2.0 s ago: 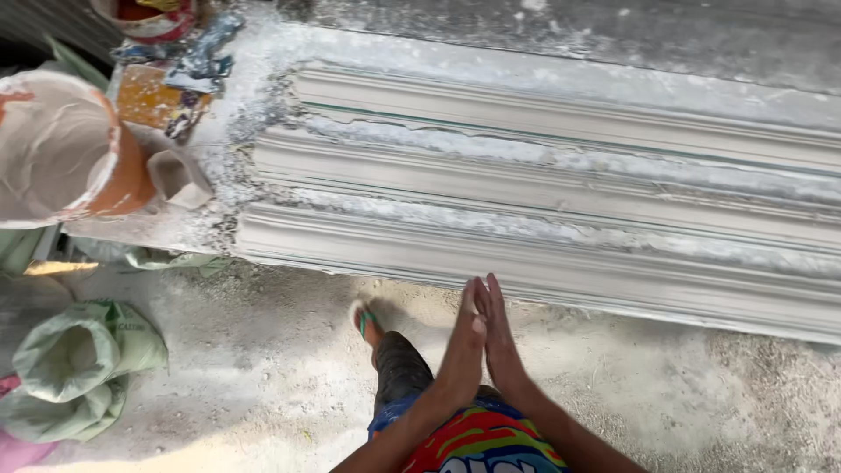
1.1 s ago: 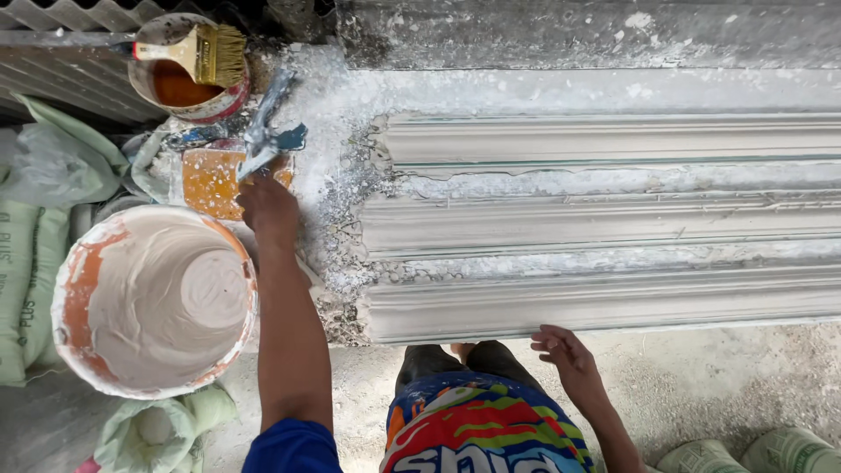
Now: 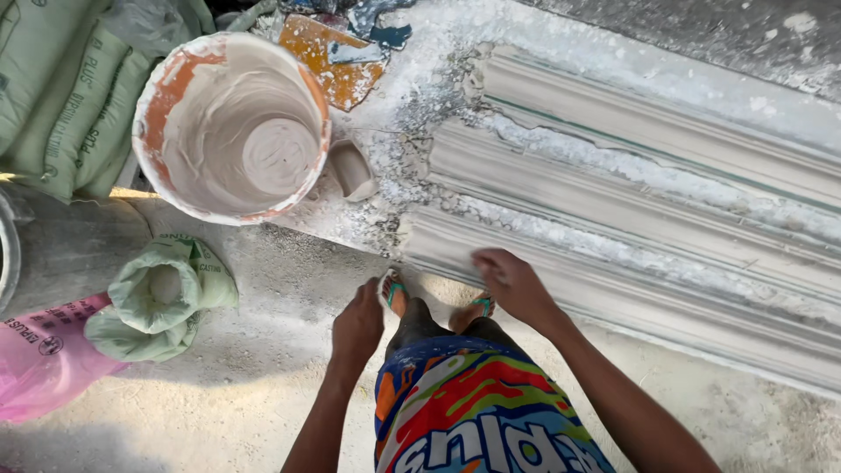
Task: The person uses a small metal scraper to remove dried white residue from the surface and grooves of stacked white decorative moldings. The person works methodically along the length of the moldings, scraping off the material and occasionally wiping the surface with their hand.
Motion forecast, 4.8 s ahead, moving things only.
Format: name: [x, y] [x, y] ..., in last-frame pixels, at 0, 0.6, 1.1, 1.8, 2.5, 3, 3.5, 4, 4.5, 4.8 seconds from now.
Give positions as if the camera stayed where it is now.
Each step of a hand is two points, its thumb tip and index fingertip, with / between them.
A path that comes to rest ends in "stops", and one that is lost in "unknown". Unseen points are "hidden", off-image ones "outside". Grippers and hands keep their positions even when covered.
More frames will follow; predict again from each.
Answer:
small metal scraper with purple handle: [384, 284] [390, 268] [396, 260] [396, 252] [395, 256] [391, 252] [396, 258] [392, 259] [398, 258] [398, 248]
left hand: [376, 303]/[377, 283] [378, 303]/[381, 272] [380, 290]/[388, 263] [391, 286]/[392, 262] [382, 286]/[387, 263] [385, 288]/[384, 255] [384, 289]/[386, 266] [376, 288]/[384, 268] [384, 282]/[387, 268] [390, 277]/[392, 263]
right hand: [482, 266]/[472, 253] [384, 245]/[398, 236] [392, 228]/[412, 236] [390, 227]/[391, 223] [420, 242]/[414, 227] [416, 240]/[413, 229] [419, 240]/[415, 229] [416, 235]/[417, 227] stops

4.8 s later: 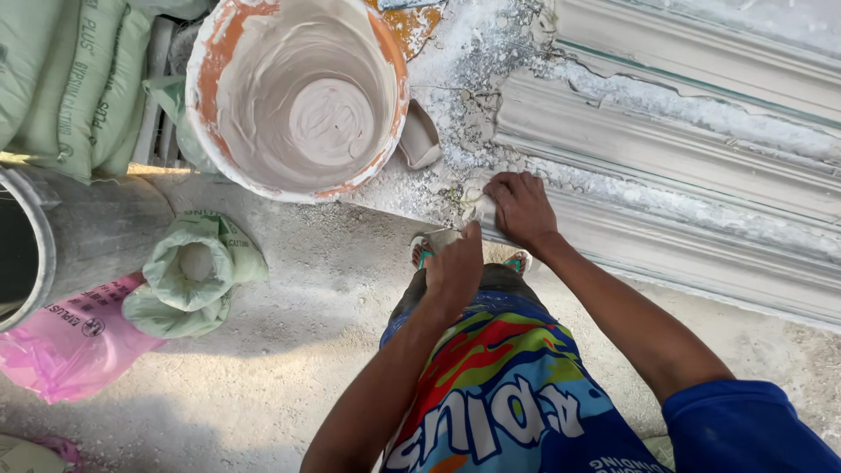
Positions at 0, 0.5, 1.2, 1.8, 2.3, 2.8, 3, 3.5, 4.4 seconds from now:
small metal scraper with purple handle: [476, 218] [474, 232] [467, 221] [471, 223] [449, 219] [461, 233] [471, 231] [478, 220] [482, 218]
left hand: [468, 250]/[468, 235] [458, 258]/[464, 242] [462, 245]/[456, 231] [470, 245]/[462, 231] [449, 244]/[445, 242] [451, 259]/[452, 235] [455, 261]/[460, 232] [464, 253]/[468, 222] [471, 250]/[470, 223]
right hand: [495, 197]/[491, 191] [471, 200]/[462, 193] [459, 198]/[465, 193] [485, 191]/[486, 189] [481, 225]/[495, 227] [486, 215]/[508, 226] [486, 217]/[511, 223] [486, 212]/[514, 221] [489, 209]/[515, 221]

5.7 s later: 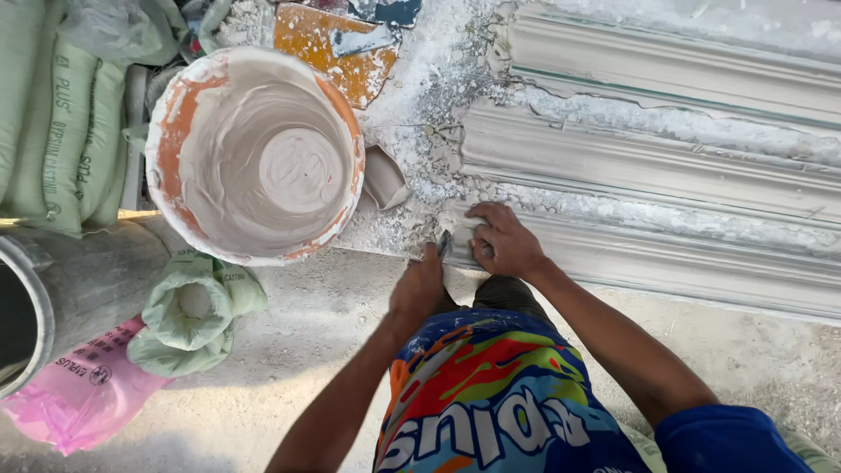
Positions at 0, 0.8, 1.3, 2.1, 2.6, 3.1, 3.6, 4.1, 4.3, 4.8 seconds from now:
small metal scraper with purple handle: [443, 246] [469, 231] [451, 226] [446, 245] [517, 248] [590, 250] [587, 235] [619, 224] [579, 208] [539, 225]
left hand: [441, 271]/[432, 250] [474, 248]/[459, 243] [452, 243]/[438, 227] [439, 208]/[434, 182] [458, 219]/[454, 198] [567, 264]/[550, 232] [550, 247]/[551, 235] [628, 256]/[601, 221] [588, 240]/[579, 209] [512, 218]/[549, 215]
right hand: [471, 241]/[481, 242] [473, 238]/[485, 243] [475, 237]/[487, 241] [477, 235]/[486, 239] [488, 235]/[486, 223] [611, 267]/[595, 239] [611, 245]/[586, 221] [632, 253]/[636, 225] [583, 300]/[578, 261] [780, 295]/[837, 306]

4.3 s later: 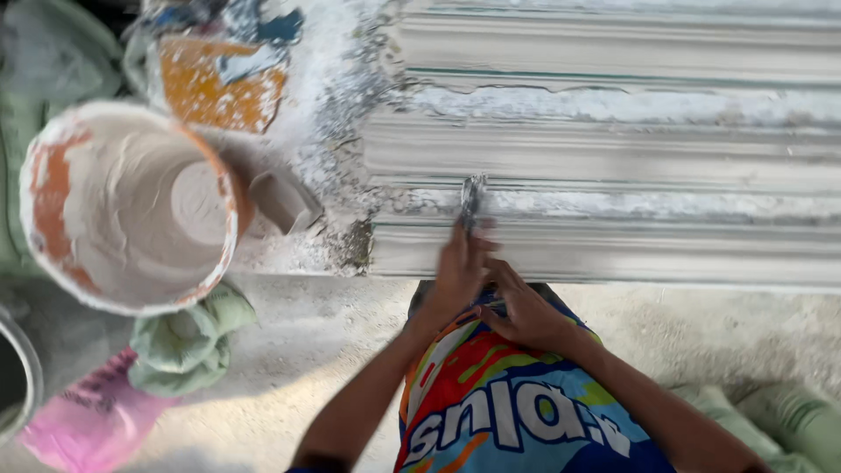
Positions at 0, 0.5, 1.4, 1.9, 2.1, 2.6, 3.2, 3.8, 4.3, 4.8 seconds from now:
small metal scraper with purple handle: [469, 213] [447, 229] outside outside outside outside outside outside outside outside
left hand: [479, 245]/[471, 213] [418, 226]/[456, 218] outside outside outside outside outside outside outside outside
right hand: [478, 308]/[470, 268] [703, 273]/[768, 276] [807, 314]/[813, 296] outside outside outside outside outside outside outside

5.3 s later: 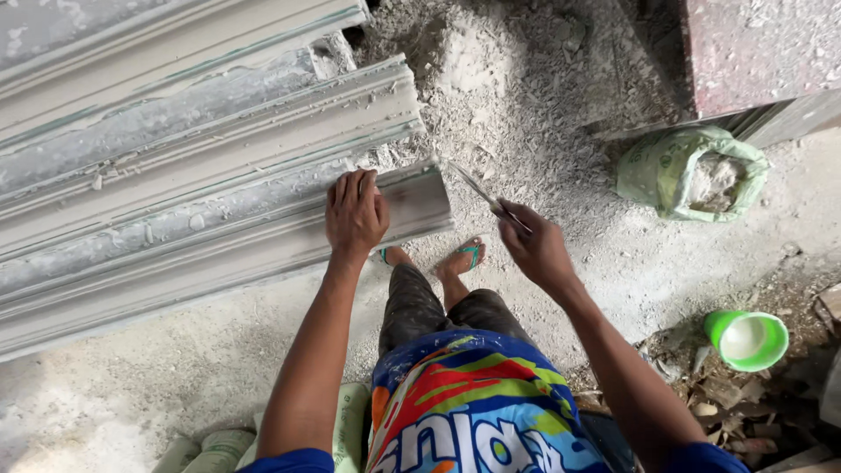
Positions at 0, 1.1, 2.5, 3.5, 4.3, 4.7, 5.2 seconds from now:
small metal scraper with purple handle: [489, 201] [481, 159] [410, 47] [413, 26] outside outside outside
left hand: [374, 192]/[376, 173] [295, 77]/[276, 54] [290, 65]/[263, 34] outside outside outside outside
right hand: [496, 224]/[493, 202] [478, 167]/[474, 153] [419, 74]/[424, 64] [419, 49]/[423, 40] [409, 12]/[407, 2] [384, 6]/[387, 1] outside

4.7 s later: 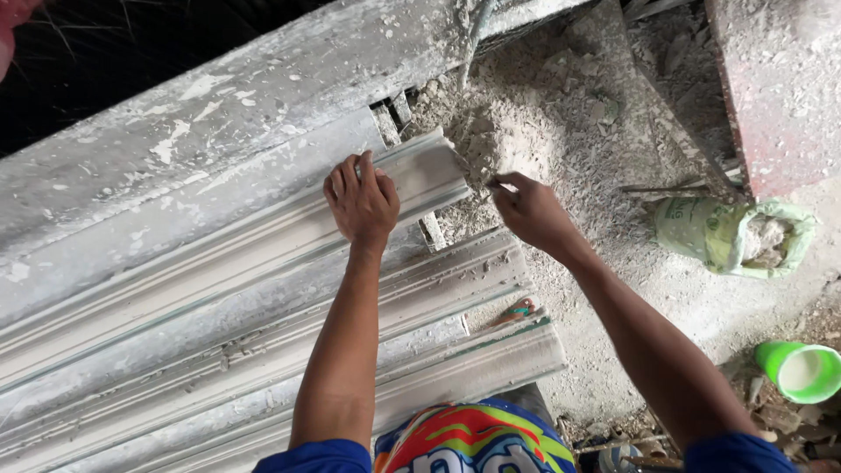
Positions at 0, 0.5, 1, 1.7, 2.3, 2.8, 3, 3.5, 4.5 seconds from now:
small metal scraper with purple handle: [489, 184] [468, 168] [540, 135] [510, 406] outside [338, 469] [427, 428] [460, 416] [506, 404]
left hand: [377, 172]/[370, 154] [375, 173]/[369, 157] [374, 174]/[365, 157] [513, 453]/[513, 413] outside outside [419, 469]/[427, 448] [457, 456]/[457, 432] [494, 442]/[500, 424]
right hand: [495, 199]/[491, 186] [479, 202]/[478, 187] [539, 165]/[542, 154] outside/[521, 408] [531, 428]/[518, 403] [466, 403]/[468, 373] [458, 388]/[482, 363] [465, 378]/[471, 353] [473, 378]/[471, 346]

